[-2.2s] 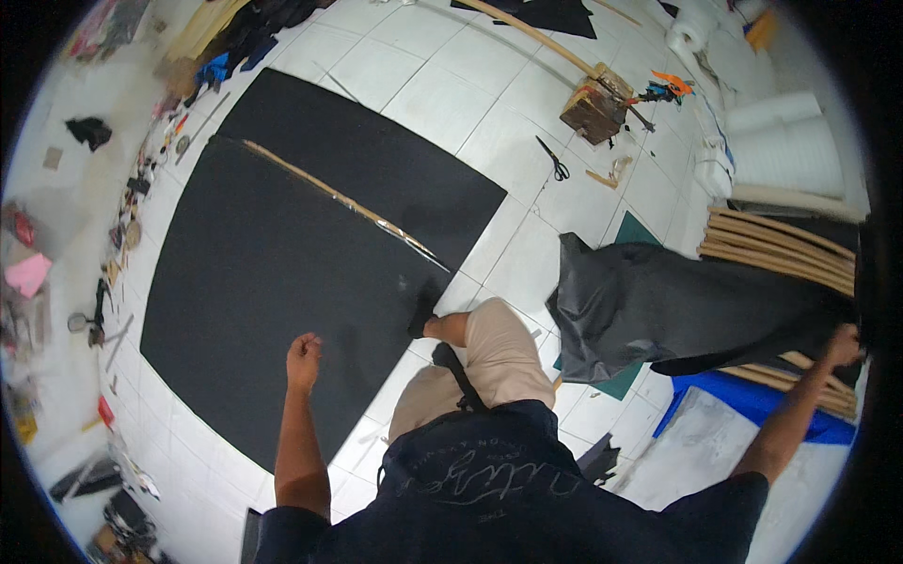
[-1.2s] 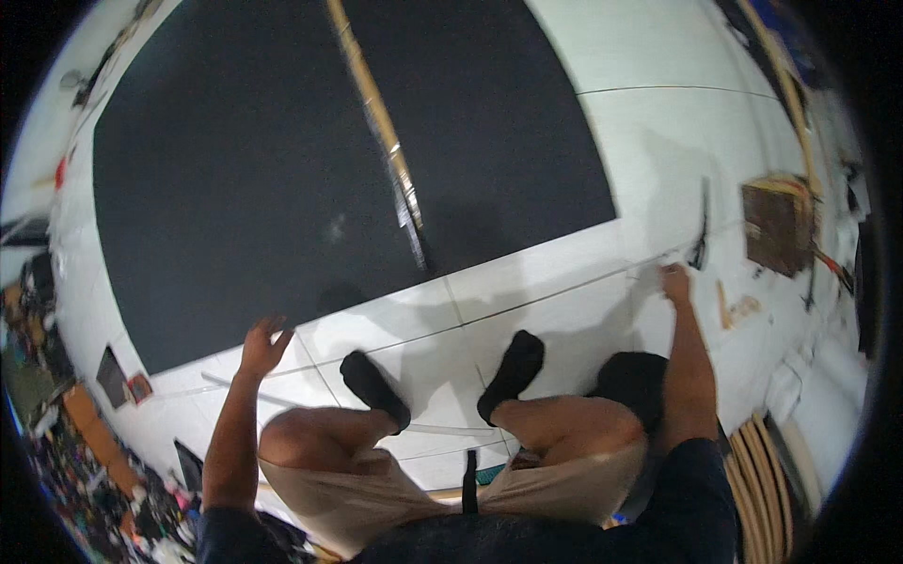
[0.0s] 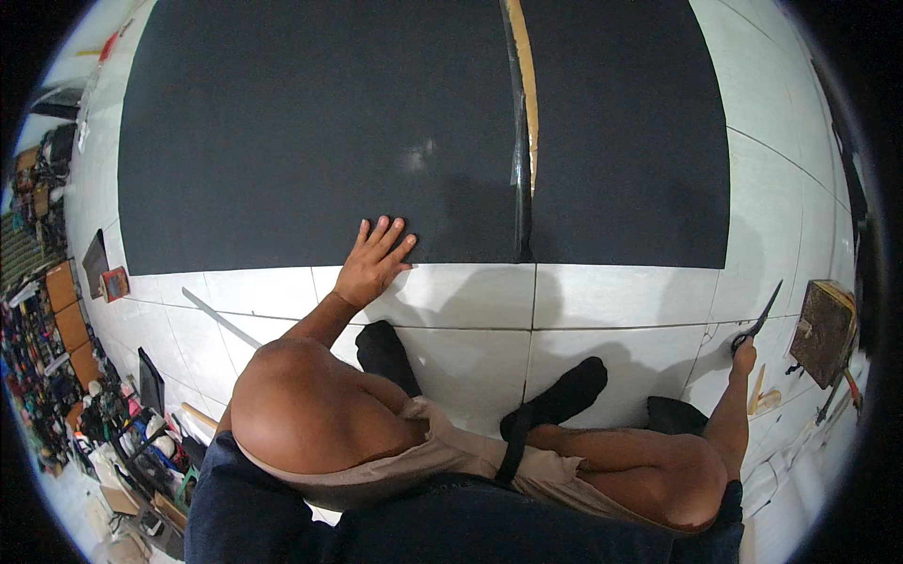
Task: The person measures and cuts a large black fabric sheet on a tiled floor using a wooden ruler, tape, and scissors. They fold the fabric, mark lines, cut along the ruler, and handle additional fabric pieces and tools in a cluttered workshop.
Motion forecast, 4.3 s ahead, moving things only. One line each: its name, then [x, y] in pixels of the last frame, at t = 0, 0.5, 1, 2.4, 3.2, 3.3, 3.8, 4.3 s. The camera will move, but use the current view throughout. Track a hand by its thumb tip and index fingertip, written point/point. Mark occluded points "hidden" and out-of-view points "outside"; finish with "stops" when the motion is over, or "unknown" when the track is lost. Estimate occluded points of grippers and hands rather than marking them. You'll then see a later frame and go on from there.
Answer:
black-handled scissors: [758, 323] [744, 324] [675, 242] [468, 326] [463, 305] [461, 293] [458, 256] [454, 224]
left hand: [404, 268]/[414, 237] [433, 272]/[433, 239] [451, 262]/[460, 247] [452, 262]/[454, 256] [454, 266]/[457, 261] [454, 265]/[457, 260] [452, 267]/[456, 259] [454, 279]/[460, 255]
right hand: [747, 331]/[742, 346] [738, 322]/[729, 329] [658, 292]/[670, 303] [464, 361]/[472, 366] [456, 341]/[468, 350] [455, 331]/[469, 339] [454, 292]/[468, 306] [450, 257]/[468, 281]

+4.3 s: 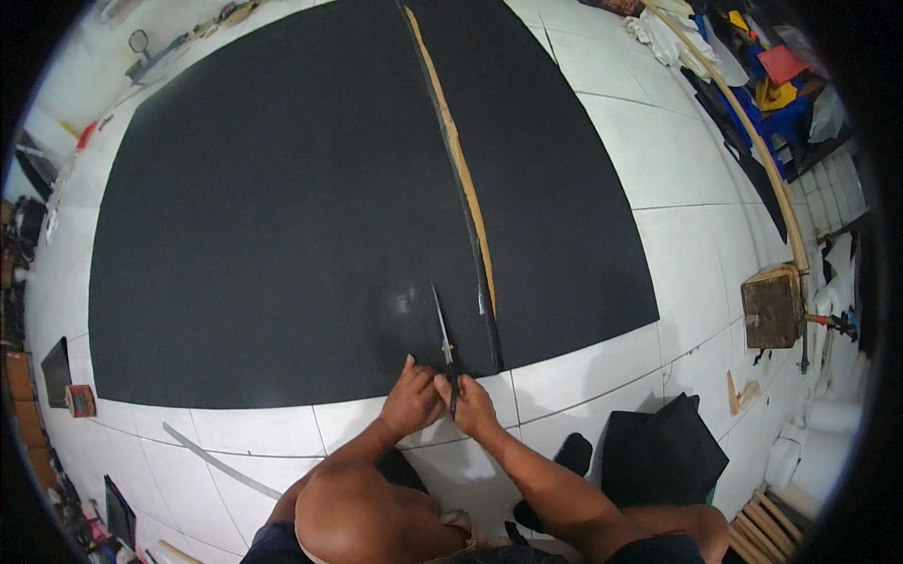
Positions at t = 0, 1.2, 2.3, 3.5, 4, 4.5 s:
black-handled scissors: [447, 348] [430, 268] [402, 144] [394, 74] [389, 71] [391, 64]
left hand: [442, 399]/[445, 378] [454, 408]/[463, 378] [382, 181]/[356, 158] [392, 215]/[361, 191] [361, 69]/[342, 59] [376, 77]/[349, 64]
right hand: [439, 381]/[454, 398] [421, 292]/[436, 318] [394, 157]/[405, 181] [383, 82]/[398, 99] [379, 81]/[391, 96] [382, 70]/[392, 88]

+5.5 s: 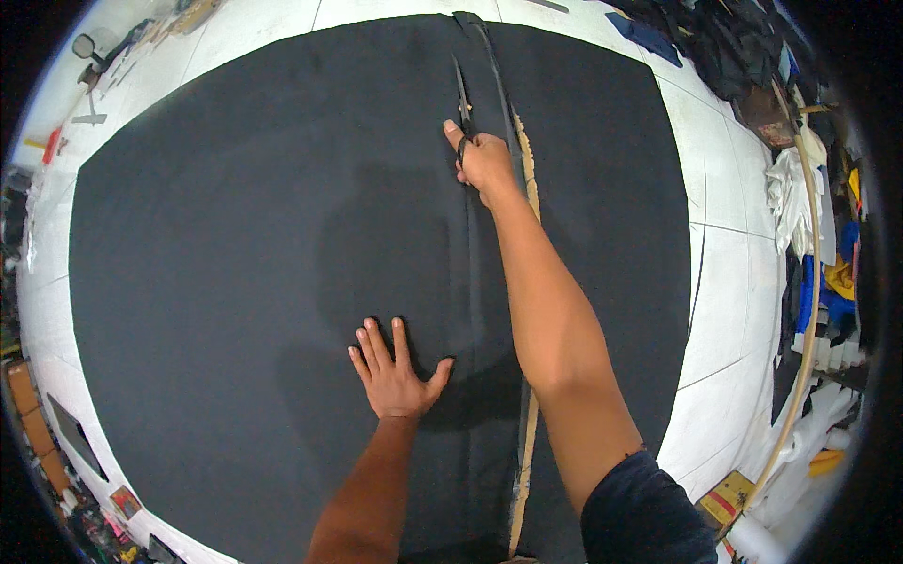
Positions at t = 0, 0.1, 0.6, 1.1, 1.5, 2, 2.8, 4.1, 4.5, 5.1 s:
black-handled scissors: [464, 111] [460, 101] [468, 36] [606, 462] [582, 491] outside outside outside stops
black fabric strip with tan tape: [508, 324] [508, 324] [508, 324] [508, 324] [508, 324] [508, 324] [508, 324] [519, 509] outside outside
left hand: [448, 360]/[393, 320] [448, 362]/[394, 322] [454, 364]/[402, 323] [447, 353]/[397, 314] [407, 333]/[363, 294] outside/[298, 563] outside outside unknown
right hand: [445, 123]/[461, 154] [442, 116]/[458, 147] [453, 49]/[467, 74] [580, 470]/[602, 461] [550, 476]/[579, 468] [569, 548]/[579, 545] [559, 559]/[569, 559] outside unknown

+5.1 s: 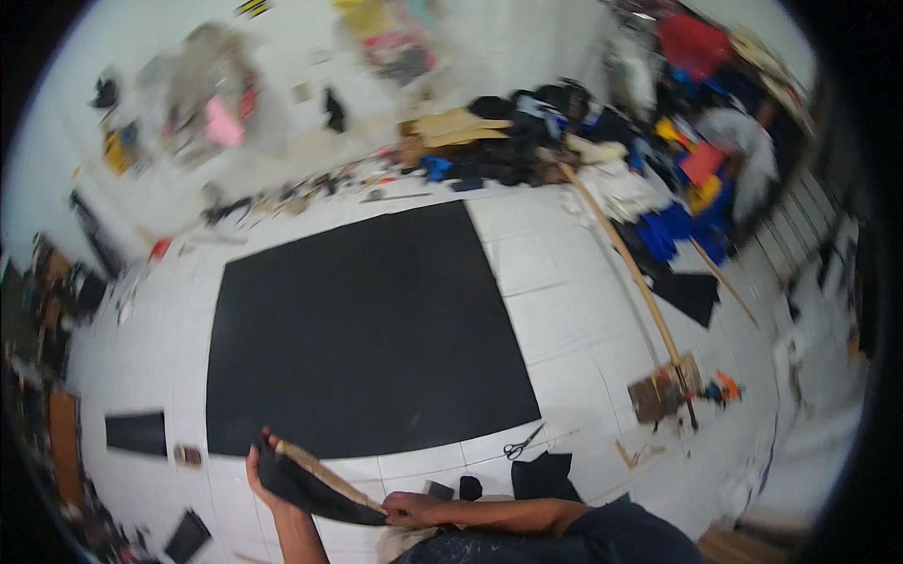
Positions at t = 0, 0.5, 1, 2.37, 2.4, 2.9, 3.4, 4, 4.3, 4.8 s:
black fabric strip with tan tape: [317, 486] [422, 427] hidden hidden hidden hidden hidden hidden hidden hidden
short folded glossy black sheet: [135, 433] [135, 433] [135, 433] [135, 433] [135, 433] [135, 433] [217, 519] [209, 520] [185, 518] [152, 534]
left hand: [251, 451]/[264, 433] [323, 481]/[342, 477] outside [198, 547]/[208, 550] [201, 550]/[211, 553] [173, 539]/[179, 538] [171, 501]/[175, 503] [170, 497]/[173, 498] [173, 503]/[179, 502] [136, 527]/[143, 544]
right hand: [389, 526]/[385, 512] [449, 468]/[453, 454] [528, 428]/[541, 420] [120, 413]/[121, 408] [122, 424]/[124, 419] [155, 498]/[159, 494] [191, 513]/[190, 503] [178, 523]/[182, 522] [146, 534]/[149, 535] [130, 554]/[135, 555]

